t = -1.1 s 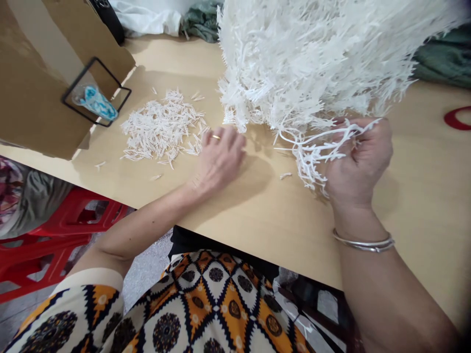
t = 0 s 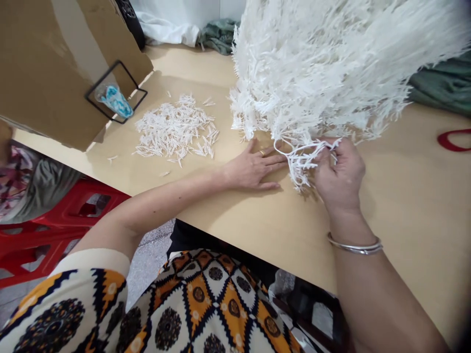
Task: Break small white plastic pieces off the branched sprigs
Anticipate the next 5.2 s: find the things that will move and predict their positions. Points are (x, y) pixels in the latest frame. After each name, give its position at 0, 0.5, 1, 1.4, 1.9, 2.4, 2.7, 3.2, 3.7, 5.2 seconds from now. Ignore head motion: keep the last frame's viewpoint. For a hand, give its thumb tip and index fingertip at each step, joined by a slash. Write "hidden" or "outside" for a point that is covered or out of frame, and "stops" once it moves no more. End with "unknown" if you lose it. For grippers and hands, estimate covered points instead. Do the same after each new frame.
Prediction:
white branched plastic sprig bunch: (302, 162) (299, 161) (258, 179) (274, 175) (270, 170) (271, 170) (277, 170) (290, 167) (272, 173) (269, 170)
left hand: (278, 184)/(290, 164) (213, 141)/(212, 131) (232, 146)/(246, 150) (260, 173)/(252, 158) (253, 171)/(252, 172) (244, 169)/(244, 142) (268, 167)/(278, 144) (276, 173)/(281, 158) (283, 167)/(277, 160) (218, 121)/(208, 101)
right hand: (319, 150)/(312, 145) (311, 152)/(308, 149) (284, 177)/(265, 180) (304, 161)/(303, 163) (286, 167)/(287, 165) (304, 156)/(306, 155) (314, 153)/(314, 149) (306, 159)/(320, 141) (276, 170)/(279, 163) (284, 162)/(288, 161)

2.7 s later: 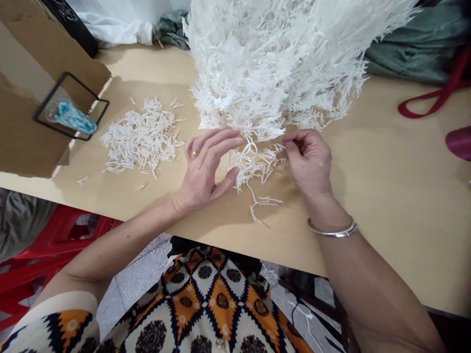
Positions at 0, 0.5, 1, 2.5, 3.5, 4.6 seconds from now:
white branched plastic sprig bunch: (255, 165) (263, 161) (245, 172) (243, 168) (255, 169) (252, 168)
left hand: (236, 169)/(240, 144) (250, 170)/(253, 154) (252, 166)/(247, 158) (180, 128)/(166, 108) (255, 168)/(249, 169) (255, 167)/(248, 174)
right hand: (285, 143)/(284, 138) (278, 151)/(288, 131) (248, 168)/(249, 161) (255, 158)/(259, 157) (261, 152)/(268, 153) (260, 156)/(261, 154)

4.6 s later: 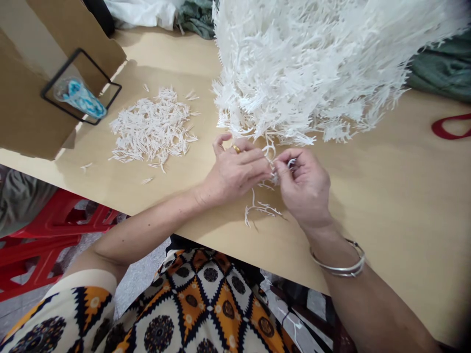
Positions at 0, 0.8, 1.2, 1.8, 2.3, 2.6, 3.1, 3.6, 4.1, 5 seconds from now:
white branched plastic sprig bunch: (268, 173) (273, 173) (273, 171) (270, 174) (292, 170) (266, 169) (271, 173) (273, 175) (272, 167) (285, 173)
left hand: (273, 173)/(264, 178) (286, 178)/(274, 164) (277, 170)/(268, 168) (271, 171)/(264, 174) (288, 193)/(282, 193) (192, 105)/(157, 90) (279, 170)/(270, 164) (278, 179)/(269, 181) (187, 114)/(162, 92) (261, 177)/(265, 169)
right hand: (278, 161)/(279, 159) (279, 160)/(289, 158) (278, 162)/(276, 150) (269, 167)/(274, 166) (297, 147)/(304, 151) (284, 154)/(294, 156) (281, 161)/(286, 160) (279, 158)/(284, 158) (295, 154)/(307, 149) (318, 149)/(334, 125)

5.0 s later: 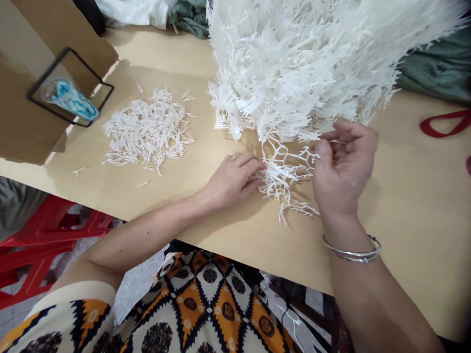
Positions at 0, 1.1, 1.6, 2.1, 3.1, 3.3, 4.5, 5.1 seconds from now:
white branched plastic sprig bunch: (283, 174) (272, 169) (268, 174) (268, 176) (260, 170) (265, 171) stops
left hand: (259, 178)/(263, 171) (273, 177)/(266, 147) (268, 165)/(262, 164) (272, 166)/(263, 157) (187, 107)/(169, 80) (262, 152)/(258, 133) (266, 165)/(257, 164) (259, 160)/(258, 164)
right hand: (315, 150)/(330, 126) (279, 163)/(291, 157) (275, 168)/(278, 154) (270, 167)/(271, 165) (285, 157)/(295, 155) (273, 164)/(281, 161) (269, 168)/(268, 168) (271, 166)/(276, 168)

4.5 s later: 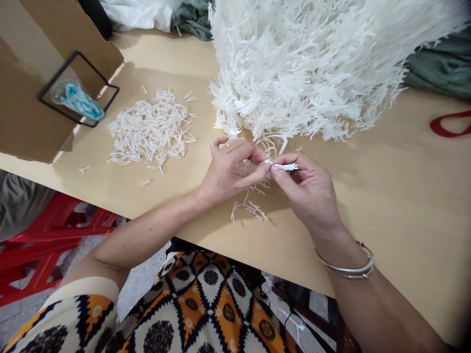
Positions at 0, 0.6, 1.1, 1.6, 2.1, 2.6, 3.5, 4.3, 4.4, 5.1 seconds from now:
white branched plastic sprig bunch: (263, 173) (265, 172) (283, 170) (270, 167) (263, 174) (266, 178) (262, 173) (266, 173) (265, 172) (263, 177)
left hand: (267, 164)/(258, 164) (260, 159)/(259, 163) (264, 157)/(257, 162) (270, 155)/(266, 145) (259, 164)/(256, 166) (267, 176)/(264, 179) (272, 163)/(267, 157) (265, 157)/(257, 168) (263, 159)/(256, 168) (263, 163)/(257, 172)
right hand: (270, 167)/(269, 167) (273, 165)/(277, 167) (298, 148)/(305, 151) (285, 164)/(287, 156) (270, 172)/(267, 174) (281, 164)/(277, 164) (274, 170)/(274, 163) unknown

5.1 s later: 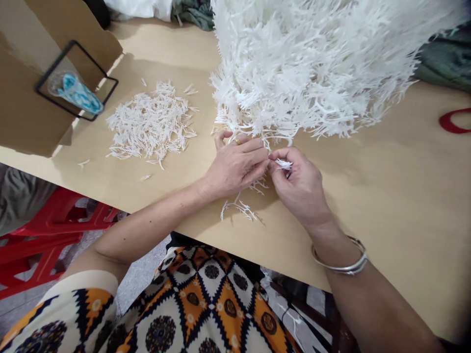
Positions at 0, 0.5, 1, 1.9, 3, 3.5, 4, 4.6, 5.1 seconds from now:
white branched plastic sprig bunch: (265, 173) (282, 168) (264, 164) (268, 172) (265, 165) (273, 168) (283, 178) (259, 165) (269, 168)
left hand: (266, 158)/(259, 167) (280, 167)/(268, 175) (183, 103)/(155, 87) (269, 156)/(263, 160) (201, 109)/(172, 72) (275, 159)/(265, 154) (280, 182)/(274, 185) (173, 105)/(159, 81) (281, 163)/(269, 149)
right hand: (272, 165)/(270, 160) (288, 152)/(294, 154) (286, 153)/(293, 154) (276, 166)/(273, 161) (288, 152)/(293, 151) (279, 160)/(277, 159) (286, 155)/(291, 157) (296, 145)/(304, 147) (279, 163)/(273, 157)

